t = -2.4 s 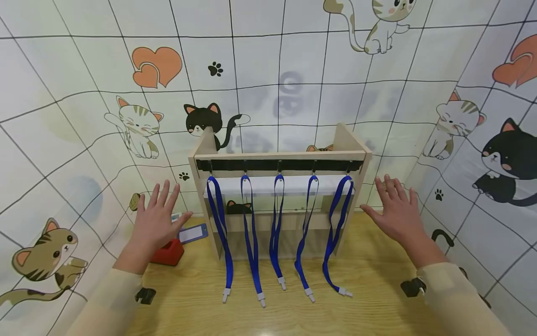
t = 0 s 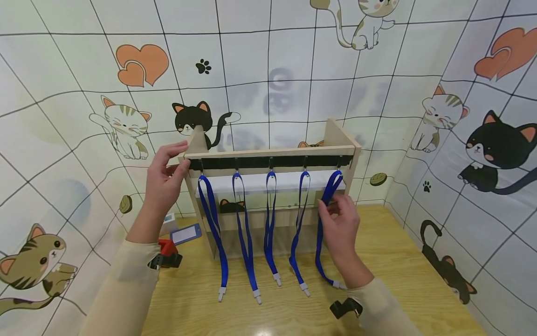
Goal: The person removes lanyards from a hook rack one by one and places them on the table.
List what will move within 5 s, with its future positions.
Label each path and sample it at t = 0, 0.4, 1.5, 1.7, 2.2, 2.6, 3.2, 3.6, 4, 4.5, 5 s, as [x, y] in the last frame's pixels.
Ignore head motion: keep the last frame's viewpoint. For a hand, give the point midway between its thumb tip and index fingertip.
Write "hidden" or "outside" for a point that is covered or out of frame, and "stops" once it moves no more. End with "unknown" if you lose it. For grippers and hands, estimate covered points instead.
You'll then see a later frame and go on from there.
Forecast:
blue lanyard: [321, 229] [317, 228] [353, 212] [364, 213] [373, 187] [369, 179] [371, 174] [369, 187] [364, 195] [357, 206] [357, 214]
right hand: [326, 201] [325, 202] [370, 176] [379, 169] [385, 151] [381, 142] [387, 143] [382, 154] [375, 167] [374, 183] [379, 198]

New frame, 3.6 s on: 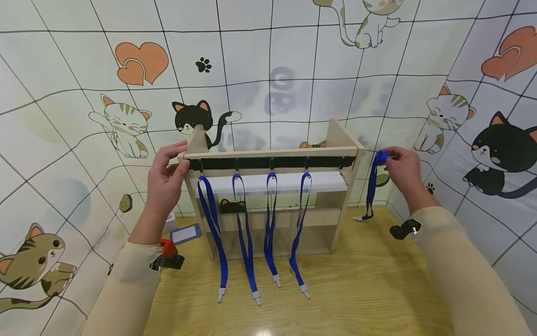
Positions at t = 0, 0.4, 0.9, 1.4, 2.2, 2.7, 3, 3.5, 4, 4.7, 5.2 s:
blue lanyard: [371, 189] [367, 198] [358, 207] [359, 215] [355, 225] [355, 227] stops
right hand: [385, 155] [377, 168] [376, 184] [381, 200] [370, 219] [367, 223] [369, 222] [369, 212] [348, 206] [308, 191] [304, 191]

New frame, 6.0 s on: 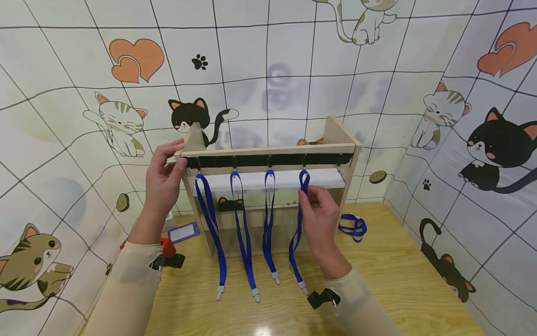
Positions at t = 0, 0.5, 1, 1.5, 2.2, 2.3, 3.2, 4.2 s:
blue lanyard: [298, 229] [306, 231] [330, 213] [376, 218] [393, 203] [393, 204] [397, 227] [378, 241]
right hand: [304, 191] [312, 182] [347, 168] [388, 169] [414, 164] [416, 164] [411, 188] [391, 220]

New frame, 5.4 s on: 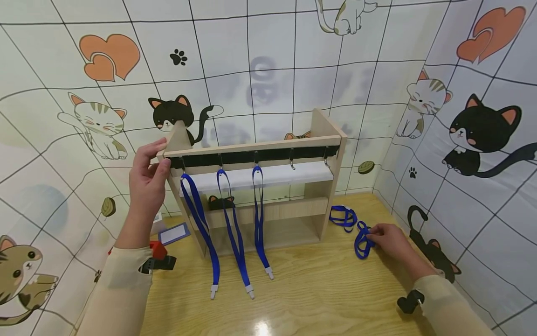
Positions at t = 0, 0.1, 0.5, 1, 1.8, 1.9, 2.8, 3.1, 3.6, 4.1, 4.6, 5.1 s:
blue lanyard: [259, 222] [259, 222] [259, 222] [259, 222] [259, 222] [259, 222] [259, 222] [255, 228] [256, 228] [258, 223] [268, 225] [303, 216]
right hand: [373, 237] [373, 237] [372, 232] [366, 207] [282, 195] [275, 193] [258, 191] [257, 192] [258, 195] [259, 188] [274, 178] [312, 171]

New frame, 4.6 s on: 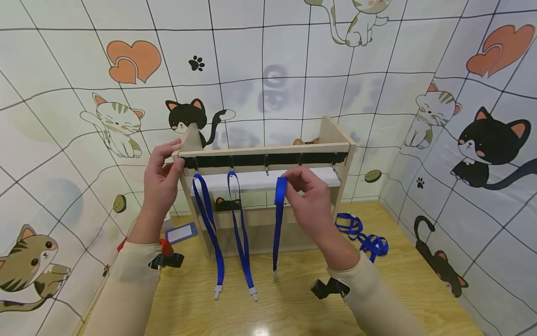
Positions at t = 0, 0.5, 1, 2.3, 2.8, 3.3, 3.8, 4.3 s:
blue lanyard: [278, 225] [312, 218] [341, 210] [352, 234] [351, 239] [346, 246] [342, 251] [341, 260]
right hand: [284, 180] [321, 175] [360, 167] [368, 191] [365, 197] [354, 212] [344, 229] [340, 248]

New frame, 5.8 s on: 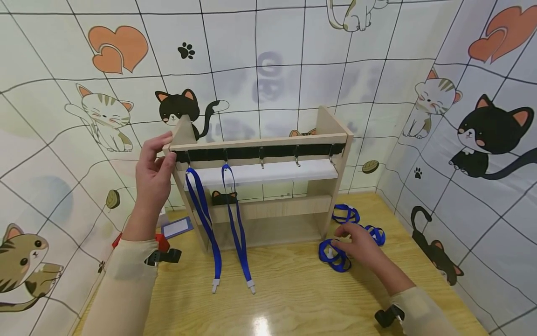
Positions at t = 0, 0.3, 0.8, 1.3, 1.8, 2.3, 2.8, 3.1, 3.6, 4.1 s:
blue lanyard: [237, 228] [237, 228] [237, 228] [237, 228] [235, 231] [235, 233] [234, 232] [236, 232] [232, 225] [251, 223]
right hand: [337, 240] [332, 235] [292, 209] [241, 194] [226, 191] [225, 189] [226, 188] [228, 190] [231, 187] [254, 186]

